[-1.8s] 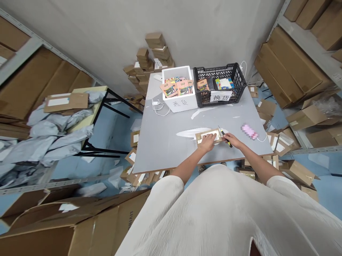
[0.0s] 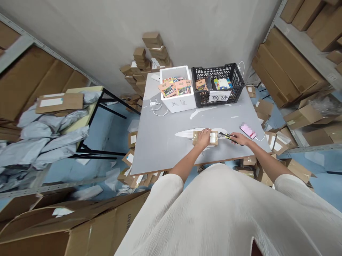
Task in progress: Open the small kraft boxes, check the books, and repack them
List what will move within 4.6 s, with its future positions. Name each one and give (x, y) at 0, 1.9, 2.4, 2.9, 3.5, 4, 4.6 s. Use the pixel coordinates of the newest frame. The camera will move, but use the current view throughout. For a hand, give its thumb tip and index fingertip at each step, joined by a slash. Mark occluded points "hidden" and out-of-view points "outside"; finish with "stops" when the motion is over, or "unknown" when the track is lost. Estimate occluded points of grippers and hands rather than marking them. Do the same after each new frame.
small kraft cardboard box: (206, 138) (213, 142) (211, 134) (214, 137) (217, 139) (216, 136) (213, 136)
black and yellow utility knife: (228, 137) (226, 131) (226, 135) (230, 135) (230, 131) (221, 129) (216, 133)
left hand: (208, 137)/(212, 130) (204, 136)/(198, 131) (206, 144)/(199, 134) (205, 141)/(202, 136) (205, 136)/(204, 136) (206, 139)/(205, 132) (205, 140)/(204, 133)
right hand: (228, 138)/(228, 139) (222, 131)/(224, 131) (222, 134)/(225, 134) (226, 133)/(228, 134) (227, 129)/(230, 131) (223, 131)/(221, 132) (215, 135)/(214, 135)

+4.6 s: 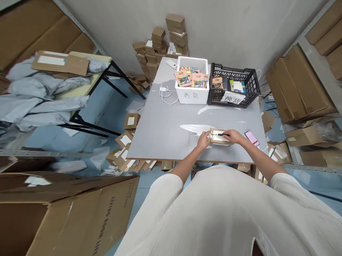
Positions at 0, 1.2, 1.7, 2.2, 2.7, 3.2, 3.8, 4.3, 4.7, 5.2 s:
black and yellow utility knife: (223, 134) (239, 136) (243, 137) (242, 138) (235, 139) (242, 145) (237, 142) stops
left hand: (211, 139)/(211, 132) (211, 139)/(212, 132) (220, 142)/(222, 135) (221, 144)/(224, 137) (217, 143)/(220, 137) (219, 144)/(221, 137) (219, 136)/(223, 131) stops
right hand: (222, 136)/(221, 136) (240, 139)/(240, 140) (246, 138)/(245, 140) (244, 140)/(242, 141) (238, 141)/(238, 144) (241, 145)/(242, 149) (238, 145)/(235, 142) (237, 145)/(234, 139) stops

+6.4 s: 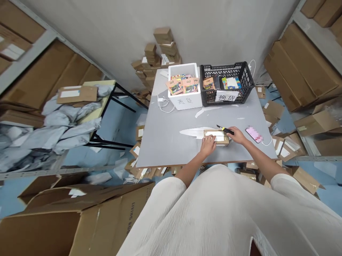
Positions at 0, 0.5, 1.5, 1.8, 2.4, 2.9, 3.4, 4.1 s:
small kraft cardboard box: (216, 137) (216, 137) (209, 137) stops
black and yellow utility knife: (226, 130) (225, 134) (229, 137) (229, 137) (227, 138) (226, 140) (234, 139) (227, 141)
left hand: (215, 142)/(216, 136) (213, 142)/(214, 138) (212, 145)/(213, 139) (211, 144)/(213, 138) (211, 145)/(214, 138) (211, 145)/(214, 139) (213, 141)/(214, 132) (211, 136)/(213, 130)
right hand: (227, 133)/(226, 130) (224, 137)/(224, 135) (230, 139)/(231, 141) (231, 138)/(230, 139) (227, 141)/(232, 143) (226, 141)/(230, 144) (232, 139)/(235, 141) (229, 144)/(226, 139)

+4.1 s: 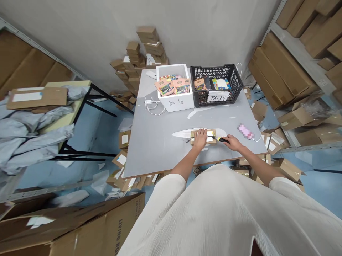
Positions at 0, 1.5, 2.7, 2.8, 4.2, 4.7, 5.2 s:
black and yellow utility knife: (222, 139) (227, 135) (231, 138) stops
left hand: (206, 136)/(207, 130) (205, 135)/(205, 129) (194, 144)/(193, 136) (194, 144)/(193, 135) (196, 148)/(199, 143) (195, 147)/(197, 131) (196, 148)/(196, 131)
right hand: (224, 142)/(220, 138) (228, 138)/(226, 133) (221, 136)/(220, 132) (217, 135)/(216, 130) (211, 136)/(211, 130) (211, 136)/(210, 131) unknown

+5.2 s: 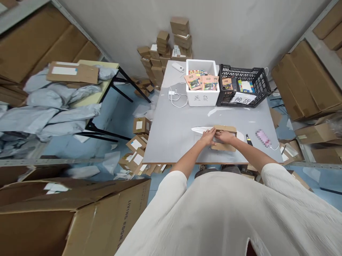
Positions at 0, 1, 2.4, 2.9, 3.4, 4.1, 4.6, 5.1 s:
small kraft cardboard box: (224, 139) (224, 138) (221, 138) (221, 137) (223, 135) (210, 137) (198, 133) (186, 123)
left hand: (215, 145)/(217, 129) (215, 144)/(216, 129) (213, 144)/(215, 129) (213, 144)/(215, 129) (215, 143)/(215, 140) (203, 147)/(204, 148) (190, 144)/(191, 144) (174, 134)/(176, 133)

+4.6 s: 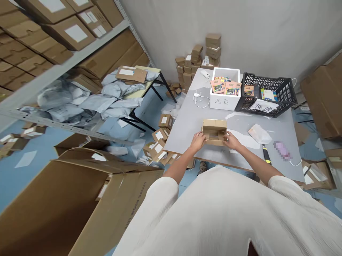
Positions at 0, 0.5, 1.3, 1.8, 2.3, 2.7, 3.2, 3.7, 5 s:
small kraft cardboard box: (214, 132) (205, 121) (198, 118) stops
small pink book in translucent wrap: (259, 134) (259, 134) (259, 134) (259, 134) (259, 133) (255, 132) (257, 133) (254, 133) (252, 133)
left hand: (205, 140)/(206, 140) (193, 128)/(195, 128) (195, 126)/(198, 126) (218, 131)/(221, 131) (241, 140)/(243, 138) (246, 141)/(248, 140) (250, 140)/(251, 135) (248, 143)/(249, 141) (246, 141)/(247, 142)
right hand: (224, 141)/(222, 138) (212, 131)/(211, 127) (213, 130)/(212, 127) (237, 137)/(235, 135) (260, 140)/(259, 137) (260, 138)/(263, 130) (255, 141)/(252, 142) (259, 142)/(256, 137) (251, 137)/(257, 136)

